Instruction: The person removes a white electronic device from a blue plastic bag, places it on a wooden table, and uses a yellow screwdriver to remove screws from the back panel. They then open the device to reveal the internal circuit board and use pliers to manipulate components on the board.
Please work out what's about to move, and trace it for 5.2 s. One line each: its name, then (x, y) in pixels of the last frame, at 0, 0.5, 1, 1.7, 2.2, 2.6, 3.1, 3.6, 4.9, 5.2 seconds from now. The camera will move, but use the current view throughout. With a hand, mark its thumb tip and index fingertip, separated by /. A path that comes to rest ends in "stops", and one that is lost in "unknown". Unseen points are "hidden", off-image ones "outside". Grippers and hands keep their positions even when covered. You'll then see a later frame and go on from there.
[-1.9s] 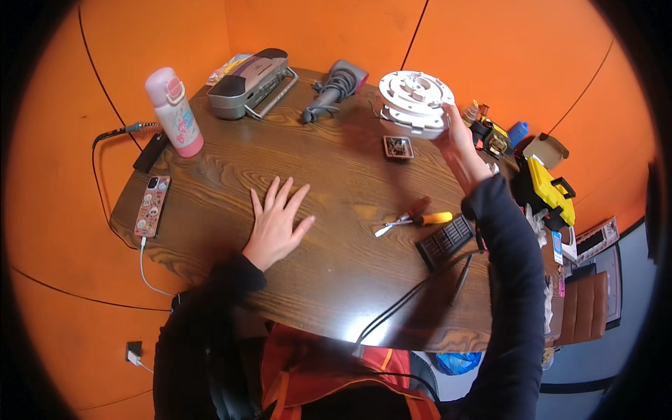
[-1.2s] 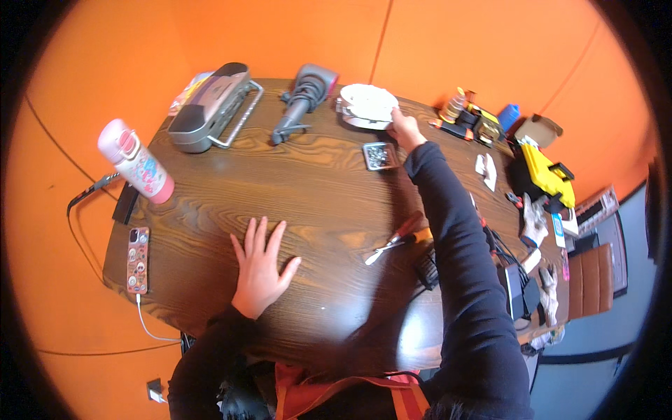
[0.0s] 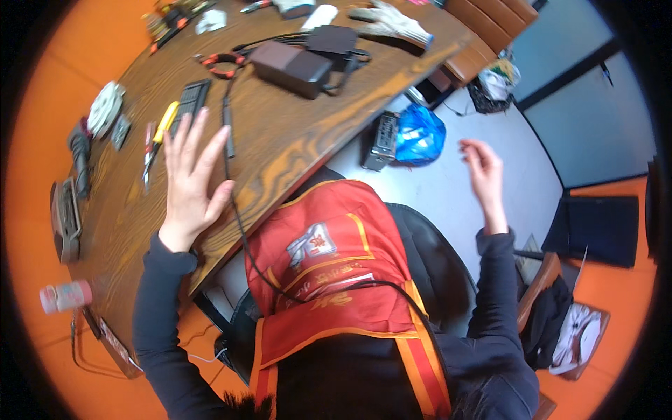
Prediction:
blue plastic bag: (419, 134) (419, 134) (419, 134) (415, 143) (416, 144) (424, 163) (449, 202) (512, 214) outside (138, 22)
left hand: (231, 176)/(225, 129) (300, 162)/(315, 135) (289, 187)/(311, 164) (315, 162)/(336, 142) (307, 167)/(339, 136) (314, 148)/(340, 128) (153, 144)/(131, 130) (404, 192)/(432, 135) unknown
right hand: (467, 148)/(462, 143) (410, 227)/(407, 216) (406, 144)/(422, 133) (409, 139)/(413, 137) (429, 163)/(433, 159) (460, 170)/(462, 169) (504, 183)/(499, 187) (587, 231)/(580, 241) unknown

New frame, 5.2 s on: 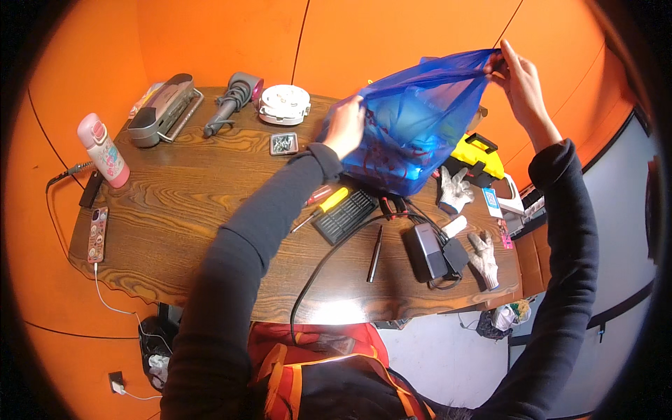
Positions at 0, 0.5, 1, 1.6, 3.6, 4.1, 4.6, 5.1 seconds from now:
blue plastic bag: (404, 128) (402, 137) (373, 149) stops
left hand: (363, 107)/(363, 101) (384, 129)/(390, 113) (301, 167)/(294, 156) (233, 262)/(226, 239) outside/(124, 414) (135, 332)/(126, 313) (147, 302)/(140, 285) (219, 337)/(210, 317)
right hand: (507, 47)/(490, 57) (495, 136)/(508, 128) (413, 210)/(416, 212) (368, 266)/(362, 254) outside/(544, 413) (462, 347)/(485, 330) (413, 159)/(408, 148) (405, 156)/(427, 157)

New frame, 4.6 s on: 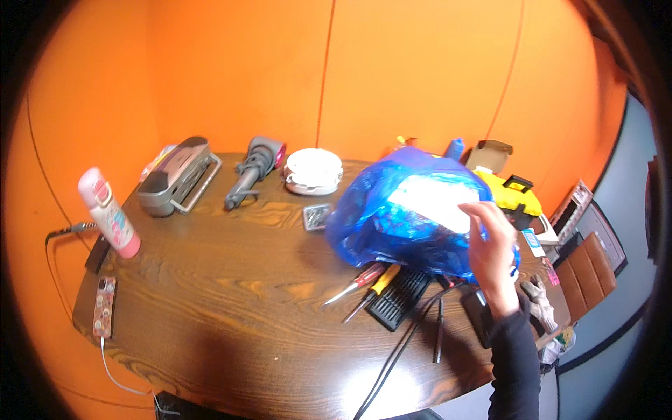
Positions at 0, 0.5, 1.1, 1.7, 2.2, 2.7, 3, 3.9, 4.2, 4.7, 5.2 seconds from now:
white vented electronic box: (433, 202) (431, 200) (443, 222) (331, 394) (252, 357) (248, 348) (261, 347) (270, 342) (272, 342) (271, 346) (277, 368)
red-handled screwdriver: (355, 283) (355, 283) (355, 283) (355, 283) (355, 283) (346, 287) (346, 277) (388, 303) (351, 325) (348, 323) (344, 331)
left hand: (168, 403)/(157, 382) outside outside (263, 393)/(244, 367) (203, 380)/(194, 361) (205, 377)/(192, 360) (235, 383)/(191, 353) (257, 384)/(211, 357) (241, 381)/(214, 360) (226, 386)/(212, 367) (252, 417)/(225, 397)
right hand: (477, 221)/(472, 209) (458, 217)/(475, 213) (490, 250)/(506, 219) (383, 416)/(384, 416) (406, 359)/(400, 347) (374, 279)/(362, 268) (373, 280)/(367, 267) (409, 313)/(402, 291) (375, 343)/(368, 312) (365, 336)/(365, 318) (357, 340)/(359, 325)

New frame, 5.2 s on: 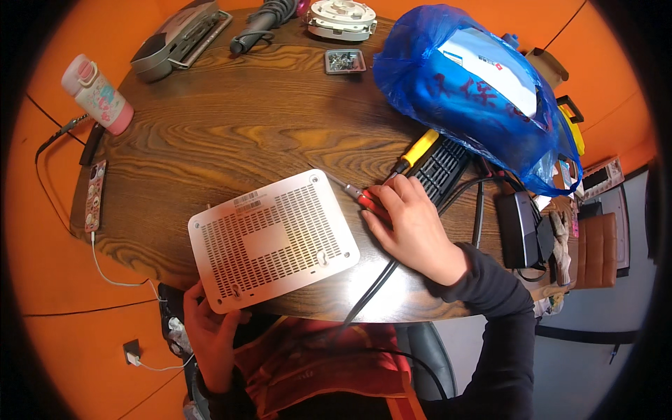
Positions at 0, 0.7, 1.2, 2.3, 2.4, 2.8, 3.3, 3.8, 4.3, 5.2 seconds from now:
white vented electronic box: (273, 240) (291, 231) (296, 237) (308, 229) (307, 231) (308, 227) (308, 227) (304, 221) stops
red-handled screwdriver: (359, 196) (372, 191) stops
yellow-handled screwdriver: (412, 156) (404, 151) (382, 162) (416, 92) (412, 95) (409, 86) (382, 80) (390, 85) (379, 80) (400, 86)
left hand: (236, 305)/(209, 278) (248, 297)/(222, 259) (345, 341)/(336, 290) (383, 293)/(383, 228) (383, 293)/(384, 234) (387, 287)/(385, 230) (388, 284)/(389, 228) (366, 258)/(383, 220) (367, 253)/(383, 216) (365, 250)/(381, 212)
right hand: (372, 213)/(377, 195) (394, 158)/(402, 147) (380, 185)/(395, 105) (410, 101)/(430, 33) (413, 102)/(430, 37) (432, 79)/(435, 25) (392, 71)/(390, 12) (428, 80)/(396, 35) (400, 57)/(383, 13) (413, 78)/(408, 29)

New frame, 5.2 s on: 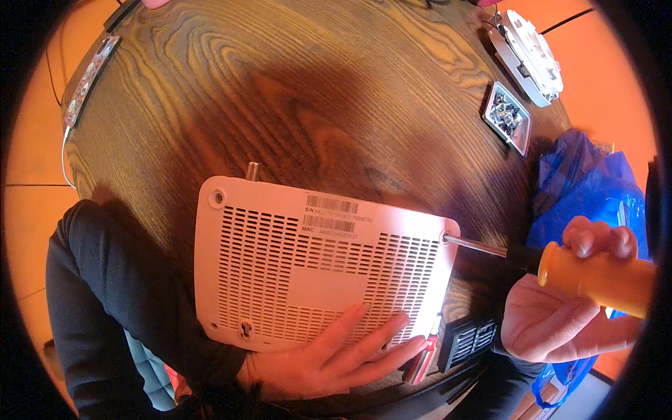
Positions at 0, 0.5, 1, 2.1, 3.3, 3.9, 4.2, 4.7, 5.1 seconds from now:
white vented electronic box: (326, 272) (327, 268) (326, 270) (335, 289) (335, 289) (335, 289) (335, 289) (371, 257) (374, 254)
yellow-handled screwdriver: (567, 272) (573, 258) (567, 278) (603, 248) (601, 238) (596, 238) (585, 244) (592, 228) (486, 181)
small metal screw: hidden hidden hidden hidden hidden (400, 112) (383, 107) (350, 100) (350, 100)
left hand: (365, 356)/(412, 339) (359, 350)/(405, 339) (368, 369)/(413, 344) (462, 242)/(485, 226) (463, 235)/(482, 218) (401, 108)/(406, 103) (361, 230)/(395, 174) (397, 340)/(446, 321) (414, 339)/(451, 319)

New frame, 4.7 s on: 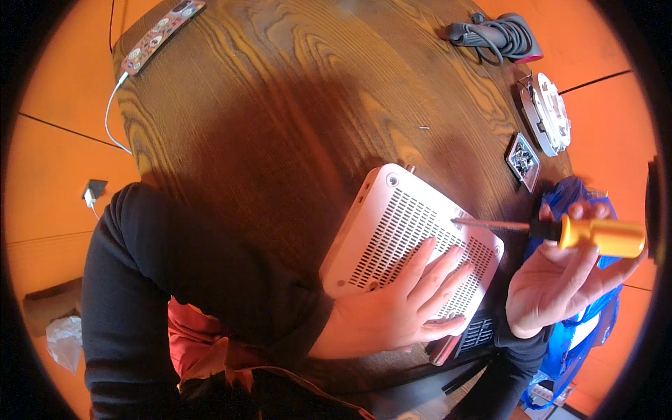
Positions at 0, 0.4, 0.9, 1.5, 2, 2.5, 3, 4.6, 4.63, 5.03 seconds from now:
yellow-handled screwdriver: (572, 232) (519, 193) (508, 208) (522, 143) (519, 167) (517, 145) (516, 146) (522, 159) (523, 158) (518, 138)
left hand: (422, 325)/(463, 310) (434, 326)/(467, 307) (430, 323)/(457, 292) (414, 166)/(415, 157) (408, 187)/(413, 168) (406, 188)/(416, 173) (401, 180)/(409, 169) (395, 178)/(403, 169) (396, 179)/(405, 169) (403, 179)/(420, 162)
right hand: (593, 257)/(642, 237) (531, 201)/(626, 205) (544, 210)/(635, 186) (590, 154)/(609, 103) (582, 182)/(626, 127) (581, 173)/(622, 101) (557, 163)/(622, 115) (502, 159)/(602, 121) (497, 158)/(597, 114) (471, 159)/(595, 108)

